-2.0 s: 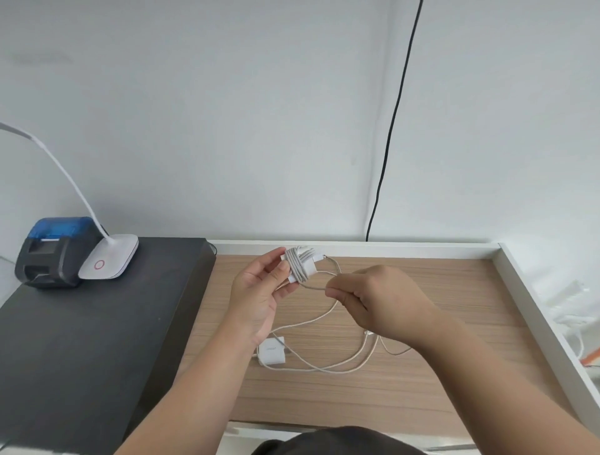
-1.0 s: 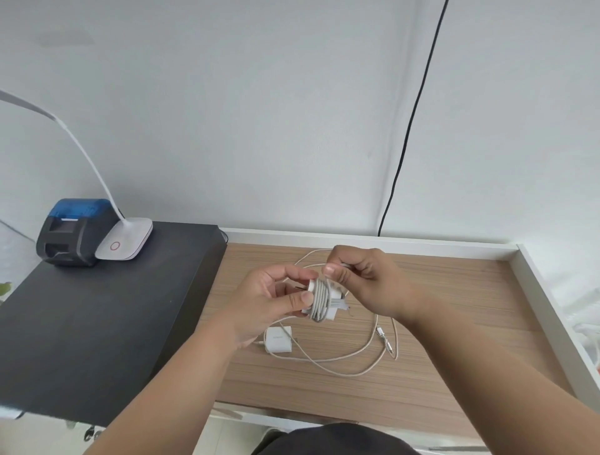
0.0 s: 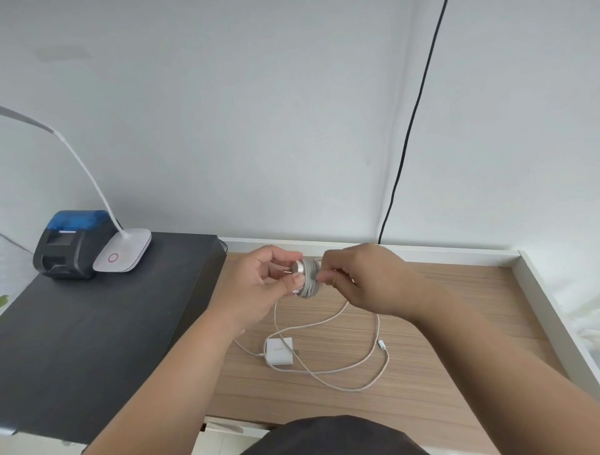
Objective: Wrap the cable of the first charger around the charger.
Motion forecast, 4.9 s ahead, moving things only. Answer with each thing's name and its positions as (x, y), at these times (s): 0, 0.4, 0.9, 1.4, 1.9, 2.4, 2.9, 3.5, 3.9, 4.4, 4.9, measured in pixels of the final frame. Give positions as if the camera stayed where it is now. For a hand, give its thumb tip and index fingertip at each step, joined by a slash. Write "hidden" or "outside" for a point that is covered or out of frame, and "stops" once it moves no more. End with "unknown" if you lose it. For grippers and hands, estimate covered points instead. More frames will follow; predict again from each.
small white charger with cable: (307, 278) (305, 294) (307, 270) (320, 292) (323, 276) (330, 267) (317, 270) (318, 276) (312, 271) (315, 281) (309, 301)
left hand: (303, 279)/(301, 262) (297, 295)/(299, 274) (298, 271)/(293, 257) (315, 291)/(317, 272) (312, 274)/(317, 256) (345, 276)/(327, 253) (323, 265)/(319, 247) (324, 280)/(321, 251) (300, 251)/(307, 248) (304, 265)/(311, 252) (316, 291)/(317, 272)
right hand: (319, 272)/(331, 279) (313, 265)/(331, 283) (322, 291)/(322, 307) (330, 278)/(341, 279) (329, 248)/(345, 270) (336, 251)/(351, 267) (331, 266)/(332, 267) (333, 263)/(339, 270) (336, 272)/(337, 272) (334, 286)/(329, 279) (330, 295)/(320, 290)

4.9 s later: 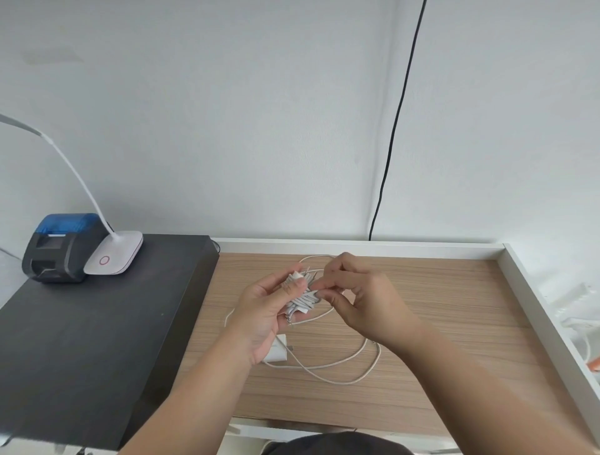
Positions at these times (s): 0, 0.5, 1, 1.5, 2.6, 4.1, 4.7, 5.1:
small white charger with cable: (300, 295) (294, 290) (295, 298) (297, 298) (315, 303) (312, 299) (301, 305) (292, 315)
left hand: (307, 285)/(308, 267) (302, 296)/(298, 268) (301, 286)/(300, 271) (296, 288)/(299, 273) (307, 287)/(312, 276) (305, 302)/(308, 274) (311, 327)/(303, 276) (299, 332)/(296, 291)
right hand: (321, 288)/(311, 284) (325, 284)/(323, 278) (315, 293)/(313, 288) (332, 279)/(324, 274) (328, 270)/(324, 266) (322, 280)/(318, 280) (328, 288)/(325, 282) (316, 299)/(309, 293)

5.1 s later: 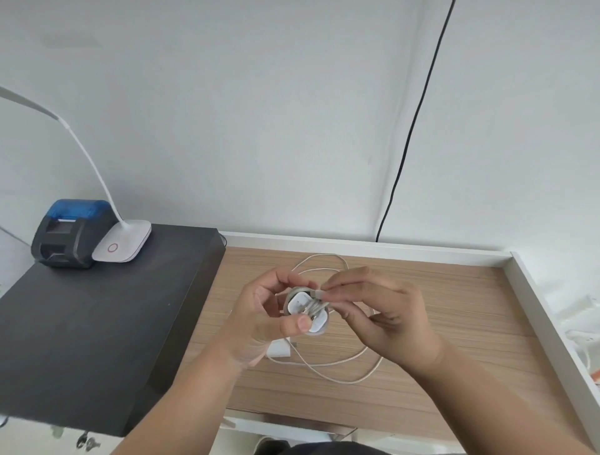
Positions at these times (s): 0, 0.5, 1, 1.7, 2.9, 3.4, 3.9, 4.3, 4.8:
small white charger with cable: (307, 311) (310, 311) (323, 315) (329, 295) (337, 292) (329, 299) (339, 297) (327, 290) (250, 286)
left hand: (315, 327)/(310, 287) (318, 334)/(316, 294) (336, 338)/(326, 299) (346, 313)/(333, 278) (358, 308)/(344, 278) (355, 312)/(340, 283) (354, 324)/(334, 278) (339, 309)/(319, 262) (260, 287)/(251, 267)
right hand: (330, 296)/(324, 289) (329, 293)/(319, 299) (339, 301)/(336, 303) (344, 290)/(342, 293) (349, 284)/(349, 284) (339, 286)/(344, 290) (361, 298)/(351, 285) (358, 286)/(345, 284) (358, 330)/(351, 328)

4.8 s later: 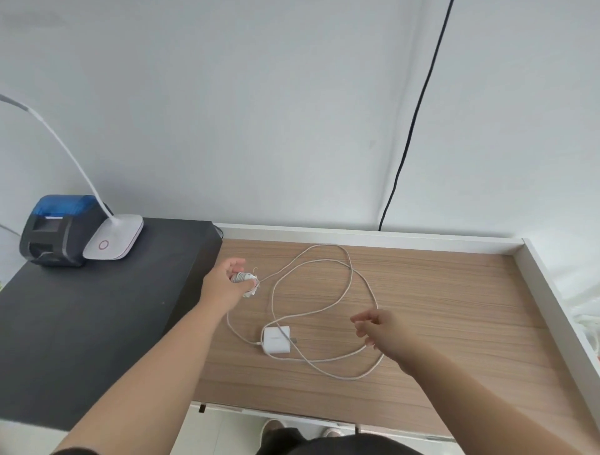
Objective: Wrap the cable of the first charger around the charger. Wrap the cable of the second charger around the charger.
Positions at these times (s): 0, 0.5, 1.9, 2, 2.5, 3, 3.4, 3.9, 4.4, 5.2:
small white charger with cable: (246, 283) (258, 304) (249, 300) stops
larger white square charger with cable: (277, 340) (277, 340) (296, 344) (299, 345) (314, 350) (318, 336) (308, 309) (346, 277) (331, 236) (358, 282)
left hand: (257, 283)/(246, 262) (266, 293)/(259, 286) (293, 319)/(299, 312) (284, 315)/(292, 308) (318, 368)/(310, 343) (322, 360)/(326, 319) (320, 310)/(324, 296) (346, 287)/(357, 255) (337, 244)/(326, 224) (357, 292)/(366, 258)
right hand: (359, 327)/(352, 324) (311, 362)/(314, 335) (337, 356)/(334, 348) (345, 360)/(341, 350) (369, 372)/(366, 367) (346, 332)/(341, 292) (377, 270)/(375, 278) (396, 245)/(390, 248) (360, 288)/(355, 287) (386, 231)/(387, 241)

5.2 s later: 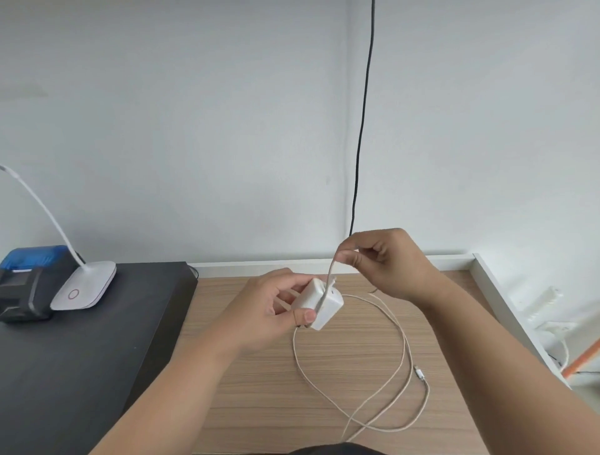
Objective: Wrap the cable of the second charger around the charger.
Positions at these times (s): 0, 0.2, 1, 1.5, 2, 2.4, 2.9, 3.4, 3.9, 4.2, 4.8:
larger white square charger with cable: (319, 303) (327, 299) (302, 293) (303, 330) (314, 341) (318, 314) (274, 276) (309, 319) (321, 331) (305, 297) (289, 307)
left hand: (316, 311)/(322, 279) (321, 309)/(326, 275) (305, 301)/(298, 279) (301, 341)/(308, 303) (316, 359)/(324, 317) (316, 327)/(317, 292) (274, 282)/(264, 273) (309, 328)/(306, 300) (315, 341)/(319, 310) (306, 306)/(297, 288) (289, 311)/(279, 297)
right hand: (335, 253)/(337, 261) (334, 260)/(331, 274) (315, 305)/(321, 307) (314, 296)/(343, 301) (317, 302)/(344, 324) (310, 283)/(302, 298) (307, 326)/(309, 335) (324, 303)/(334, 310) (326, 294)/(333, 326) (317, 314)/(322, 336) (309, 337)/(309, 340)

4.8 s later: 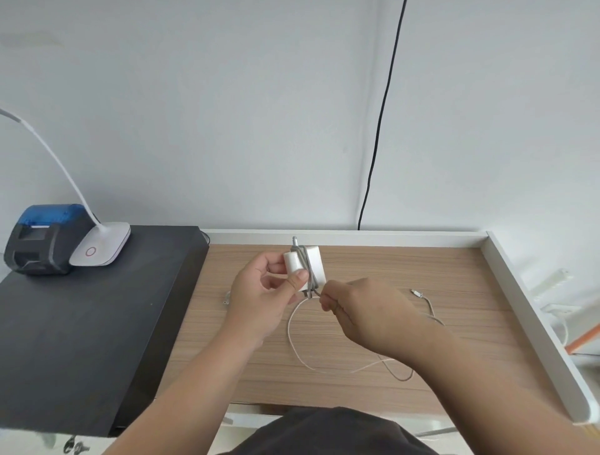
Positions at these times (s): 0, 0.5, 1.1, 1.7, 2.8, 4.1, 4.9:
larger white square charger with cable: (306, 268) (294, 264) (312, 299) (300, 291) (288, 280) (312, 260) (316, 293)
left hand: (305, 272)/(296, 258) (290, 271)/(284, 263) (308, 304)/(312, 275) (294, 284)/(310, 261) (298, 300)/(289, 267) (318, 271)/(307, 243) (323, 300)/(320, 274)
right hand: (325, 296)/(324, 301) (317, 305)/(309, 303) (329, 283)/(340, 280) (324, 263)/(332, 266) (310, 283)/(303, 291) (326, 274)/(318, 278) (333, 275)/(339, 280)

